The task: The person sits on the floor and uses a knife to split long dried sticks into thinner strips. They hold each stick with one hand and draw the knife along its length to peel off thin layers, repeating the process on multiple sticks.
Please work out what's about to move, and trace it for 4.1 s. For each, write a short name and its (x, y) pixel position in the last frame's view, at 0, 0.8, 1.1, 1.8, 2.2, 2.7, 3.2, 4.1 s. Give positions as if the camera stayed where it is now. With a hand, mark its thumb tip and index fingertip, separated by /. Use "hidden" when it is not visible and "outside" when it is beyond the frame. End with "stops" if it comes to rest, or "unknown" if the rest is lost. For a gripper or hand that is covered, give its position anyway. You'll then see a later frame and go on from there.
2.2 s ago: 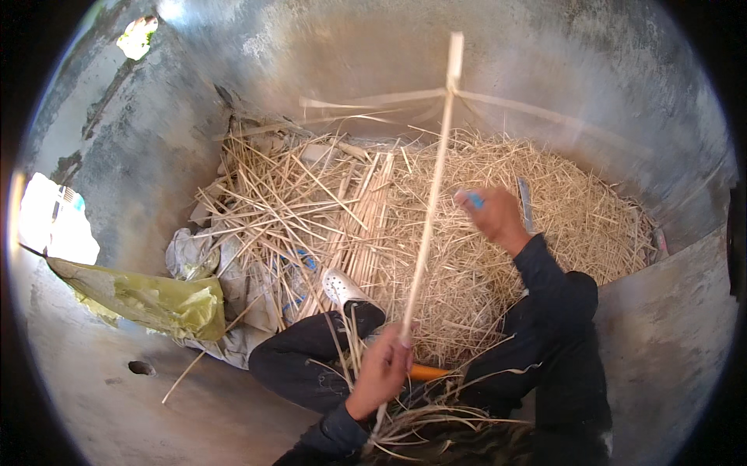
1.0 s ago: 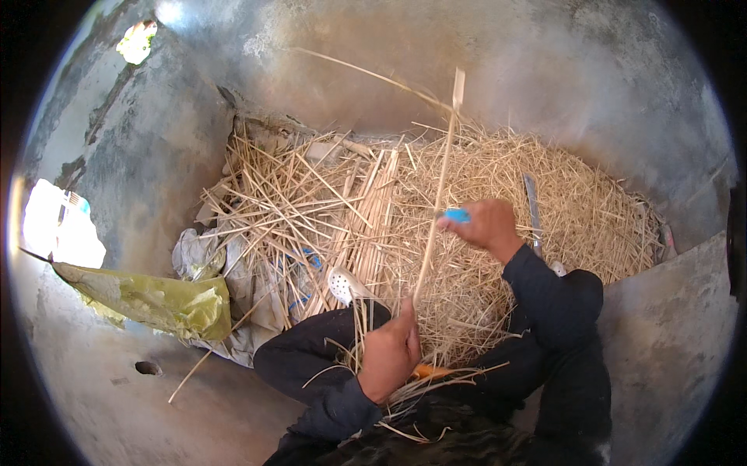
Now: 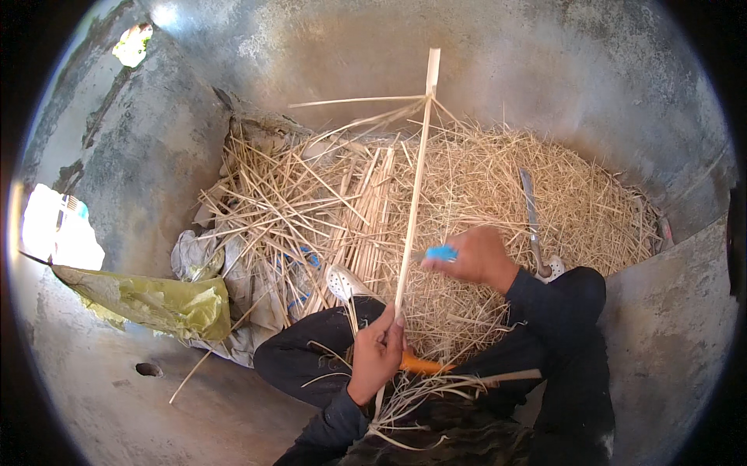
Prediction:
long dried bamboo strip: (412, 227) (426, 246) (433, 229) (421, 246) (450, 277) (341, 196) (350, 180) (423, 197)
blue utility knife: (440, 253) (447, 234) (443, 258) (445, 222) (477, 179) (481, 199) (486, 225) (551, 175)
left hand: (404, 322)/(405, 306) (415, 339)/(410, 320) (414, 339)/(408, 315) (407, 343)/(403, 318) (424, 384)/(423, 362) (359, 253)/(359, 235) (360, 171)/(362, 165) (345, 249)/(328, 228)
right hand: (425, 269)/(462, 260) (431, 245)/(465, 242) (424, 276)/(459, 261) (428, 230)/(464, 228) (457, 177)/(483, 197) (511, 166)/(512, 182) (461, 230)/(476, 239) (534, 154)/(530, 165)

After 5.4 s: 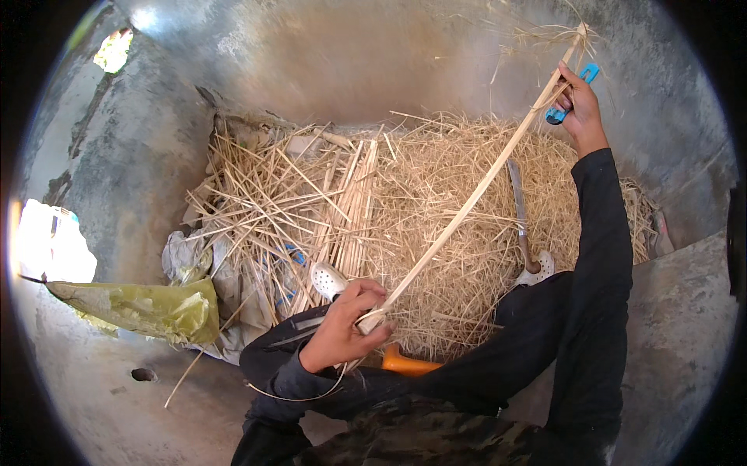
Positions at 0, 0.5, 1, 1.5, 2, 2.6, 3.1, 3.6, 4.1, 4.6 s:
long dried bamboo strip: (479, 192) (420, 179) (411, 196) (427, 204) (432, 227) (401, 207) (419, 206) (421, 206) (438, 255) (383, 229)
blue utility knife: (573, 93) (444, 242) (424, 259) (449, 201) (456, 208) (430, 250) (437, 235) (438, 233) (493, 153) (418, 260)
left hand: (391, 322)/(389, 312) (423, 276)/(414, 277) (416, 302)/(407, 291) (420, 334)/(409, 322) (420, 349)/(410, 339) (400, 334)/(386, 321) (404, 349)/(394, 337) (395, 350)/(386, 332) (383, 401)/(376, 385) (382, 333)/(364, 327)
right hand: (562, 63)/(553, 73) (426, 261)/(453, 242) (404, 280)/(439, 257) (429, 212)/(457, 204) (438, 221)/(462, 221) (409, 273)/(451, 248) (418, 244)/(457, 237) (414, 254)/(455, 230) (475, 149)/(482, 155) (400, 277)/(435, 262)

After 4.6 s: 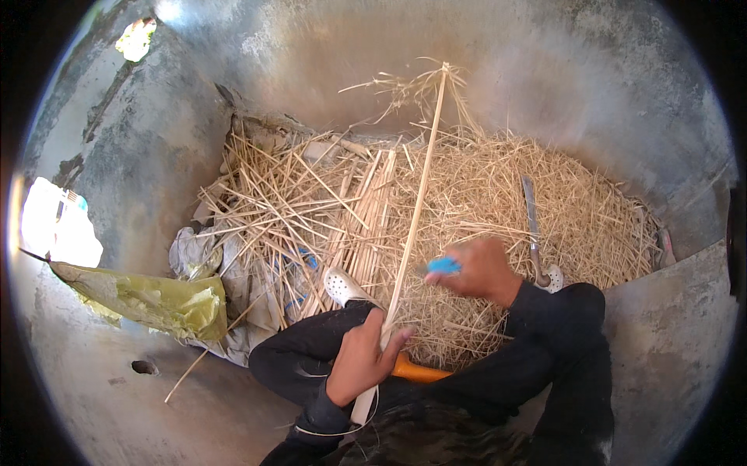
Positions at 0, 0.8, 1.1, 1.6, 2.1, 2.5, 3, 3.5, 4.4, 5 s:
long dried bamboo strip: (413, 233) (432, 204) (428, 208) (429, 202) (426, 222) (433, 229) (449, 240) (477, 278) (423, 205) (439, 232)
blue utility knife: (444, 266) (450, 237) (449, 233) (430, 286) (444, 256) (437, 276) (486, 191) (471, 215) (441, 259) (462, 217)
left hand: (408, 334)/(389, 329) (419, 313)/(402, 307) (415, 317)/(400, 311) (408, 329)/(393, 325) (414, 326)/(410, 329) (416, 347)/(408, 343) (408, 380)/(400, 370) (373, 423)/(372, 411) (414, 315)/(399, 305) (421, 336)/(404, 327)
right hand: (427, 280)/(458, 269) (429, 257)/(469, 238) (432, 243)/(468, 229) (413, 307)/(445, 283) (422, 279)/(457, 266) (421, 286)/(455, 264) (464, 205)/(484, 206) (548, 130)/(557, 149) (424, 283)/(461, 256) (445, 225)/(468, 228)

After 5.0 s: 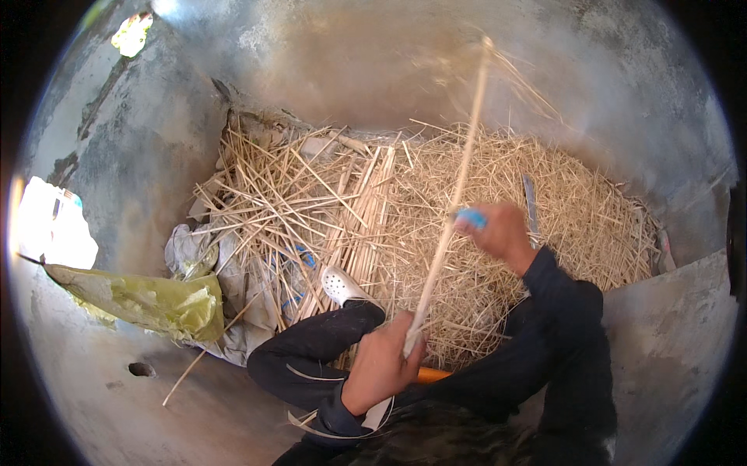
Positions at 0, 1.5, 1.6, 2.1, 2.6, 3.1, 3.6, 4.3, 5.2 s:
long dried bamboo strip: (447, 233) (443, 230) (442, 228) (443, 217) (434, 227) (430, 226) (437, 235) (432, 224) (501, 216)
blue utility knife: (470, 218) (456, 233) (441, 264) (447, 243) (433, 261) (437, 243) (470, 215) (447, 229) (543, 178)
left hand: (426, 340)/(410, 330) (419, 316)/(409, 311) (414, 314)/(405, 311) (399, 291)/(399, 270) (386, 292)/(387, 279) (392, 287)/(389, 275) (395, 296)/(393, 287) (388, 294)/(390, 282) (382, 350)/(375, 341)
right hand: (454, 226)/(475, 228) (436, 252)/(470, 244) (426, 283)/(462, 263) (427, 260)/(463, 246) (425, 259)/(457, 253) (422, 251)/(458, 252) (453, 218)/(483, 235) (430, 240)/(461, 236) (522, 163)/(532, 192)

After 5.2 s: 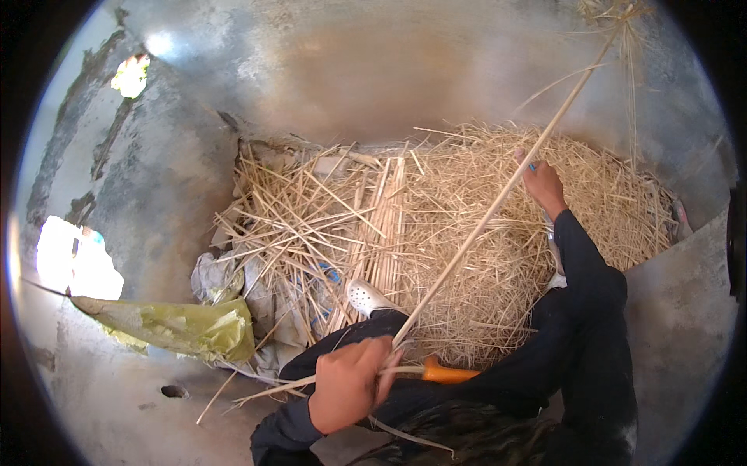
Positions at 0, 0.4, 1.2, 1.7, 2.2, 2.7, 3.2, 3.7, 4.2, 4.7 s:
long dried bamboo strip: (490, 212) (439, 212) (436, 218) (434, 238) (443, 236) (437, 241) (434, 233) (432, 238) (454, 255) (441, 259)
blue utility knife: (532, 168) (452, 243) (457, 218) (444, 258) (445, 263) (464, 221) (453, 241) (464, 218) (469, 237) (464, 245)
left hand: (395, 356)/(387, 348) (421, 314)/(408, 308) (417, 320)/(402, 318) (415, 323)/(403, 324) (417, 330)/(406, 326) (414, 346)/(403, 342) (410, 343)/(401, 340) (414, 351)/(403, 348) (417, 369)/(410, 361) (410, 370)/(402, 359)
right hand: (509, 157)/(525, 184) (434, 258)/(468, 245) (438, 232)/(475, 230) (431, 266)/(466, 254) (437, 266)/(468, 247) (443, 249)/(468, 243) (437, 259)/(473, 245) (449, 229)/(480, 221) (452, 251)/(483, 246) (448, 258)/(483, 250)

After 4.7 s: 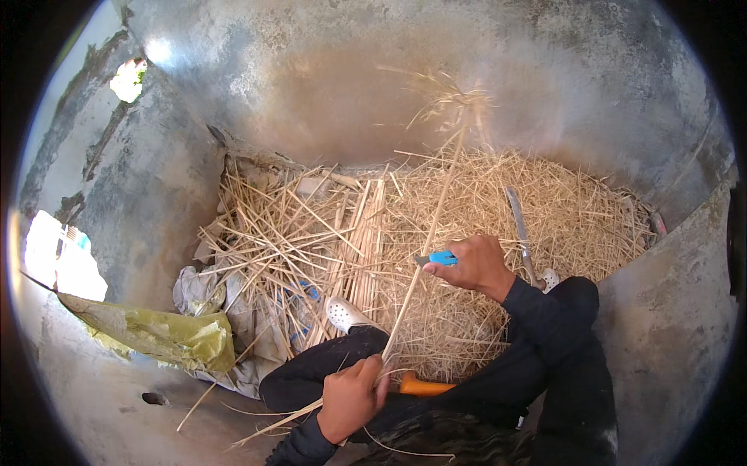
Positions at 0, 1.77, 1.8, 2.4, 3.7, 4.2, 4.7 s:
long dried bamboo strip: (419, 270) (272, 150) (275, 147) (327, 121) (393, 162) (343, 120) (312, 101)
blue utility knife: (442, 259) (481, 296) stops
long knife with wooden handle: (523, 238) (516, 238) (517, 238) (526, 233) (440, 272) (452, 280) (458, 278)
left hand: (389, 375)/(381, 363) (385, 202)/(381, 198) (385, 203)/(380, 199) (313, 107)/(335, 120) (399, 160)/(406, 186) (287, 64)/(323, 94) (213, 21)/(259, 44)
right hand: (426, 270)/(460, 264) (516, 278)/(527, 275) (515, 278)/(526, 275) (524, 254)/(524, 261) (439, 332)/(443, 331) (453, 340)/(455, 339) (455, 337)/(461, 338)

